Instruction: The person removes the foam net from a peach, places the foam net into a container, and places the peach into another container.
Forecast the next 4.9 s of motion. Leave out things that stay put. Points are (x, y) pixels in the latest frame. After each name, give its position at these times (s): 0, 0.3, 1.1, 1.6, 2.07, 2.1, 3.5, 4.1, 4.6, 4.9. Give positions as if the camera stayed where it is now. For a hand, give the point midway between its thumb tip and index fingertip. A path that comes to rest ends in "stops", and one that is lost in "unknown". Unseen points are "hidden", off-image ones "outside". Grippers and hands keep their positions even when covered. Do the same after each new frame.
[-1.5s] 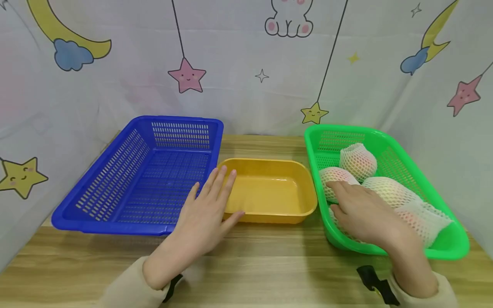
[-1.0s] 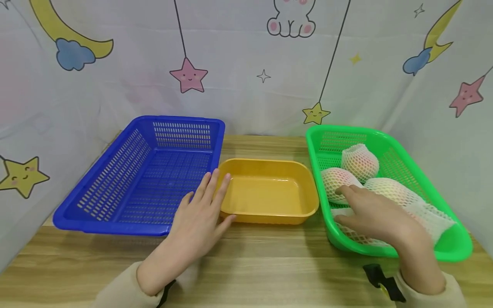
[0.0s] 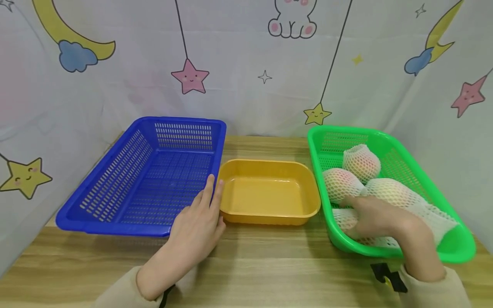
red speckled peach: (364, 232) (361, 230) (361, 229) (360, 226) (356, 217) (356, 217) (350, 189) (345, 184) (336, 177) (332, 177)
white foam net: (362, 231) (361, 230) (361, 230) (361, 228) (357, 221) (357, 220) (349, 193) (344, 191) (332, 185) (328, 185)
right hand: (335, 218) (337, 219) (334, 217) (338, 215) (339, 209) (339, 208) (334, 187) (331, 179) (322, 172) (320, 171)

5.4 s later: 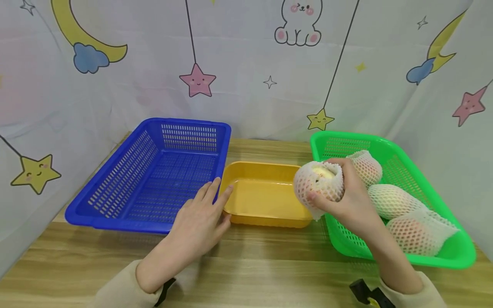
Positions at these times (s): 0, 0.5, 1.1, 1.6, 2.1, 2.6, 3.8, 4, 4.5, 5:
red speckled peach: (317, 185) (308, 187) (299, 188) (295, 187) (288, 190) (287, 189) (273, 198) (271, 198) (266, 196) (260, 192)
white foam net: (318, 187) (309, 190) (302, 191) (296, 189) (289, 191) (284, 189) (280, 196) (278, 196) (275, 193) (272, 190)
left hand: (227, 197) (228, 198) (244, 208) (261, 216) (258, 210) (252, 199) (259, 205) (258, 204) (254, 202) (248, 199)
right hand: (312, 178) (301, 177) (298, 174) (298, 173) (295, 173) (295, 173) (291, 176) (290, 176) (287, 178) (292, 181)

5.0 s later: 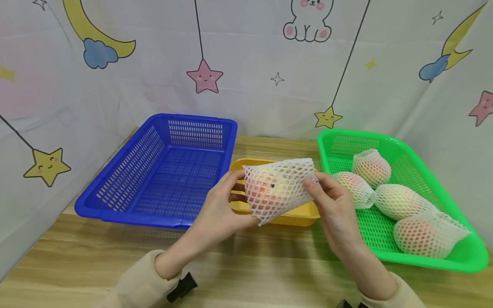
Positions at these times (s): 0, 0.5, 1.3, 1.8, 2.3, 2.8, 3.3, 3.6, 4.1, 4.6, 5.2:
red speckled peach: (267, 190) (263, 188) (257, 183) (250, 180) (243, 176) (220, 173) (199, 172) (192, 178) (192, 187) (195, 195) (195, 199)
white foam net: (278, 188) (278, 187) (282, 181) (282, 180) (288, 175) (286, 168) (261, 169) (256, 172) (249, 177) (247, 183) (249, 187)
left hand: (254, 196) (251, 193) (248, 186) (243, 182) (236, 179) (214, 173) (196, 173) (190, 179) (190, 186) (192, 192) (192, 194)
right hand: (298, 179) (300, 178) (307, 176) (302, 182) (310, 176) (306, 175) (271, 187) (262, 189) (255, 192) (241, 199) (236, 197)

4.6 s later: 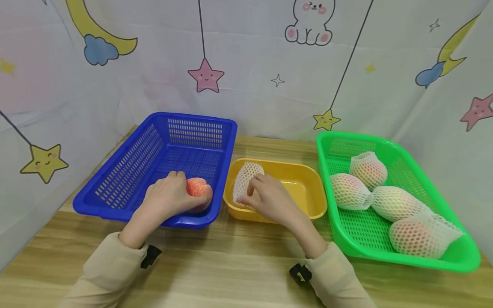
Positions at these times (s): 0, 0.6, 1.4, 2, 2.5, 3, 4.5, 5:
left hand: (192, 191) (193, 193) (192, 182) (197, 175) (212, 180) (222, 187) (225, 193) (224, 193)
right hand: (241, 198) (236, 196) (243, 186) (250, 181) (261, 176) (273, 177) (328, 172) (332, 181)

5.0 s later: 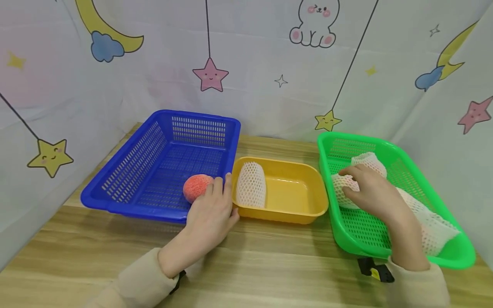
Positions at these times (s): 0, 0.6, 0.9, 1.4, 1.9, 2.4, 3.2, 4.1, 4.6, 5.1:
yellow-pink peach: (347, 191) (346, 189) (347, 190) (346, 190) (346, 190) (346, 191) (354, 192) (360, 189) (353, 188) (330, 188)
white foam net: (347, 191) (347, 189) (347, 190) (346, 190) (345, 190) (346, 191) (353, 192) (359, 189) (350, 188) (327, 189)
right hand: (334, 180) (338, 188) (339, 187) (337, 186) (335, 188) (338, 190) (347, 190) (353, 186) (344, 182) (323, 184)

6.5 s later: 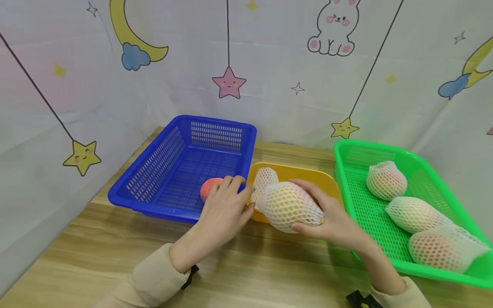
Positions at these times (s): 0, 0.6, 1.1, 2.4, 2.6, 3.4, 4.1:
yellow-pink peach: (291, 206) (289, 206) (288, 206) (279, 201) (279, 201) (277, 196) (270, 189)
white foam net: (290, 206) (291, 206) (292, 206) (287, 202) (287, 202) (292, 197) (297, 193)
left hand: (250, 196) (257, 198) (261, 203) (260, 201) (261, 201) (261, 195) (259, 189)
right hand: (286, 202) (288, 202) (289, 200) (296, 197) (300, 198) (307, 196) (312, 193)

